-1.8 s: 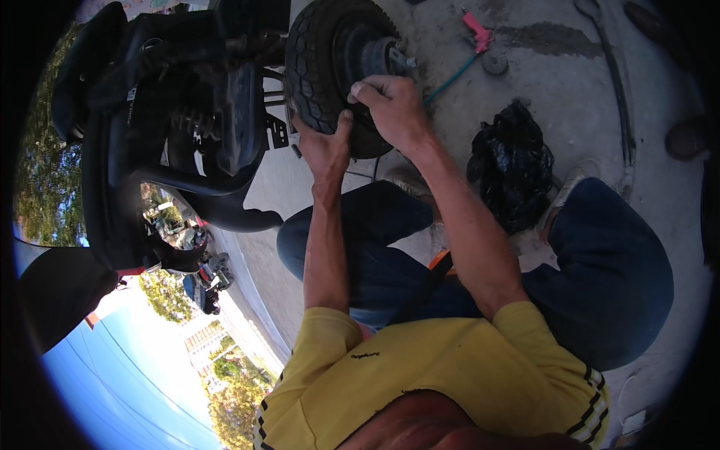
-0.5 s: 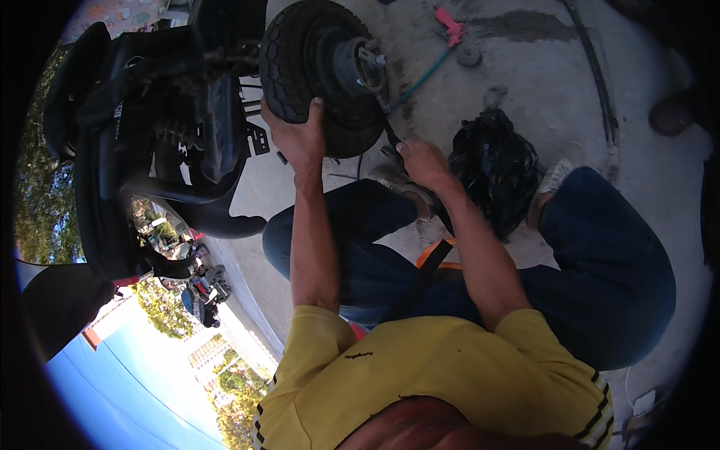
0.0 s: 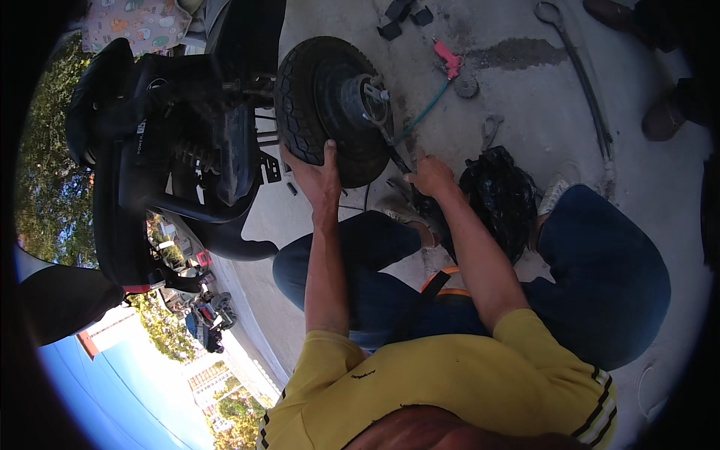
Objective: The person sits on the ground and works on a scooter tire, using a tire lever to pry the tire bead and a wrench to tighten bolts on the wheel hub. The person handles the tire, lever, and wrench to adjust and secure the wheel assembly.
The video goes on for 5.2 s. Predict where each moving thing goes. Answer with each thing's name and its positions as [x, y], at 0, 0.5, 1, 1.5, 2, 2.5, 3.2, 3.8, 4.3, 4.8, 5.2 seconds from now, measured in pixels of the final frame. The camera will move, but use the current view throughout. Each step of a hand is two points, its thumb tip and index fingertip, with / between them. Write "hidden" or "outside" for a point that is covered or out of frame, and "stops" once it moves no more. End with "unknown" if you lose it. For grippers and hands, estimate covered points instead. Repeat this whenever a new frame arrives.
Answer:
black plastic bag: [489, 208] [466, 185] [423, 182] [428, 203] [449, 219] [455, 221] [461, 219] [454, 216] [469, 212] stops
left hand: [331, 142]/[283, 139] [378, 173]/[337, 177] [377, 180]/[359, 175] [317, 127]/[294, 125] [288, 124]/[313, 119] [288, 130]/[313, 127] [286, 130]/[311, 126] [289, 128]/[312, 127] [285, 121]/[307, 122] stops
right hand: [411, 176]/[422, 167] [422, 100]/[429, 105] [370, 42]/[373, 44] [338, 75]/[357, 66] [341, 117]/[352, 119] [358, 152]/[367, 152] [348, 143]/[356, 146] [360, 148]/[372, 151] [345, 137]/[353, 145] [347, 145]/[357, 153] [349, 150]/[360, 158]

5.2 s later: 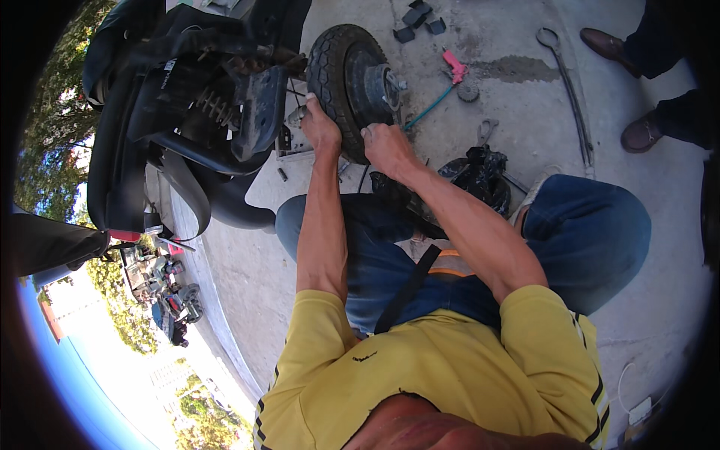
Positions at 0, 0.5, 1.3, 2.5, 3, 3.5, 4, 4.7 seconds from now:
left hand: [306, 95]/[322, 105] [337, 91]/[311, 100] [360, 130]/[321, 116] [352, 133]/[331, 116] [357, 128]/[315, 118] [353, 123]/[319, 115] [349, 120]/[320, 110] [345, 121]/[321, 111]
right hand: [364, 129]/[371, 140] [361, 121]/[367, 127] [356, 112]/[358, 120] [361, 131]/[366, 135] [362, 136]/[366, 134] [359, 134]/[364, 134] stops

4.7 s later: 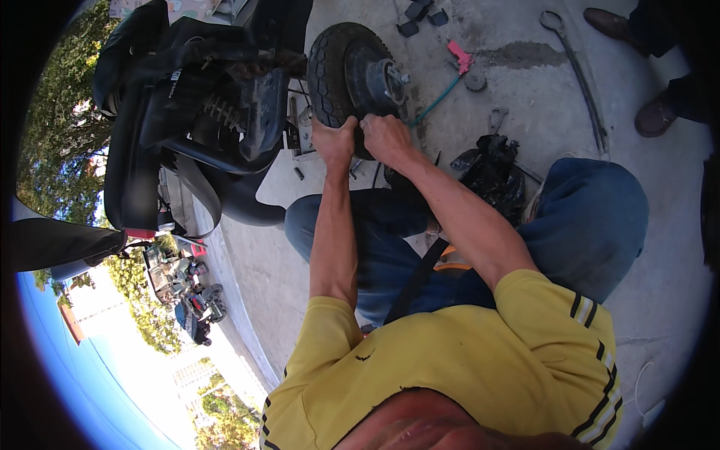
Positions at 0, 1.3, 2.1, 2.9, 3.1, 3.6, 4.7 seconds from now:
left hand: [351, 117]/[327, 109] [353, 114]/[322, 104] [366, 128]/[328, 115] [367, 129]/[327, 122] [370, 132]/[329, 129] [378, 136]/[335, 134] [372, 135]/[332, 136]
right hand: [365, 124]/[370, 129] [424, 160]/[426, 160] [391, 147]/[396, 149] [404, 152]/[406, 150] [397, 152]/[402, 145] [392, 140]/[397, 142] [393, 145]/[397, 148]

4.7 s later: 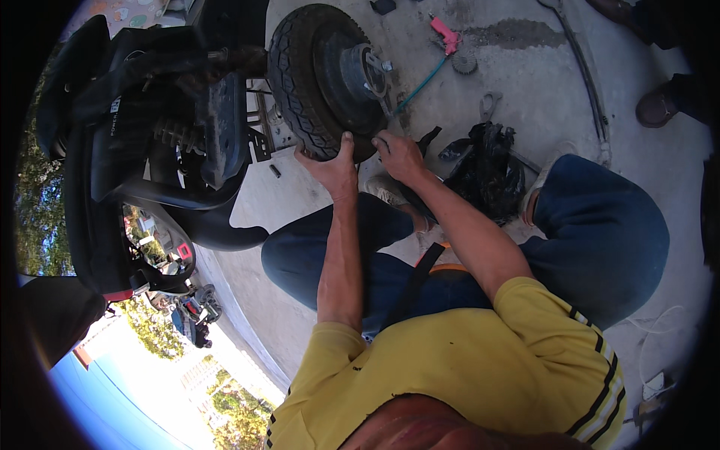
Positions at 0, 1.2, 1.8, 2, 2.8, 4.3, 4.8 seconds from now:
left hand: [350, 134]/[303, 138] [348, 137]/[303, 128] [350, 137]/[305, 125] [350, 140]/[303, 131] [350, 129]/[301, 133] [333, 120]/[298, 119] [330, 123]/[301, 119]
right hand: [374, 141]/[379, 144] [368, 146]/[371, 146] [371, 146]/[372, 146] [371, 150]/[373, 148] [353, 140]/[359, 141] [341, 132]/[347, 127] [349, 133]/[347, 129]

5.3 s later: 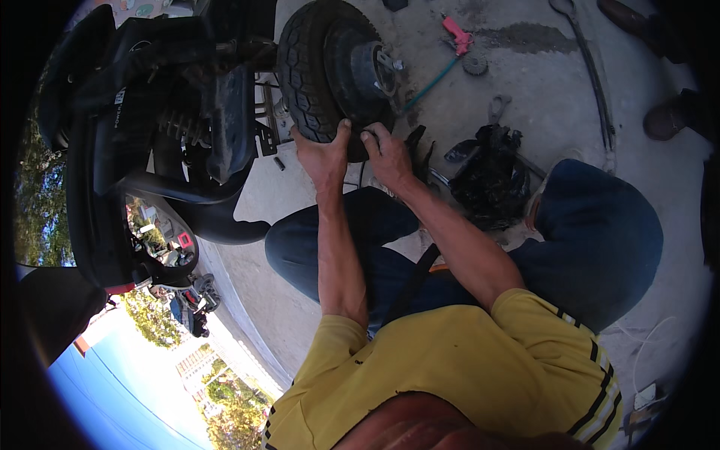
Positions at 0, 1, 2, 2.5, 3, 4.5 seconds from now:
scooter wheel with black tire: [338, 78] [339, 78] [344, 77] [341, 81] [339, 80] [341, 94]
black plastic bag: [487, 178] [464, 173] [486, 177] [482, 176] [483, 177] [488, 173]
left hand: [346, 122]/[303, 116] [355, 130]/[321, 126] [357, 128]/[303, 125] [342, 121]/[296, 110] [283, 116]/[303, 97] [443, 182]/[419, 164]
right hand: [362, 138]/[366, 134] [361, 136]/[376, 123] [388, 148]/[399, 130] [442, 154]/[443, 155] [349, 151]/[367, 108] [492, 200]/[524, 177]

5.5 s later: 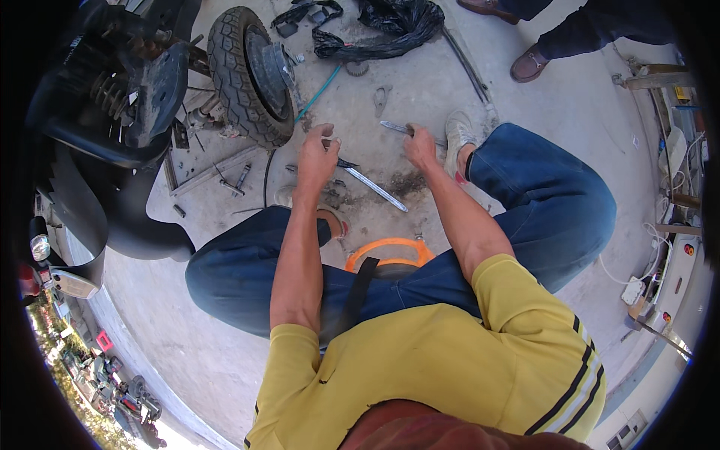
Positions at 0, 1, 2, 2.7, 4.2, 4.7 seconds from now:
scooter wheel with black tire: [252, 77] [252, 77] [252, 77] [252, 77] [252, 77] [278, 70]
chrome tire tool with black hooked end: [366, 182] [363, 176] [349, 170] [340, 168] [347, 177] [328, 162]
flat steel tire lever: [405, 130] hidden [415, 151] stops
left hand: [334, 142]/[328, 128] [349, 177]/[343, 172] [338, 194]/[336, 196] [341, 210]/[336, 208] [301, 142]/[306, 141] [270, 121]/[270, 114]
right hand: [408, 131]/[408, 123] [346, 141]/[345, 133] [357, 184]/[353, 182] [481, 136]/[496, 130] [316, 163]/[319, 151] [312, 170]/[317, 159]

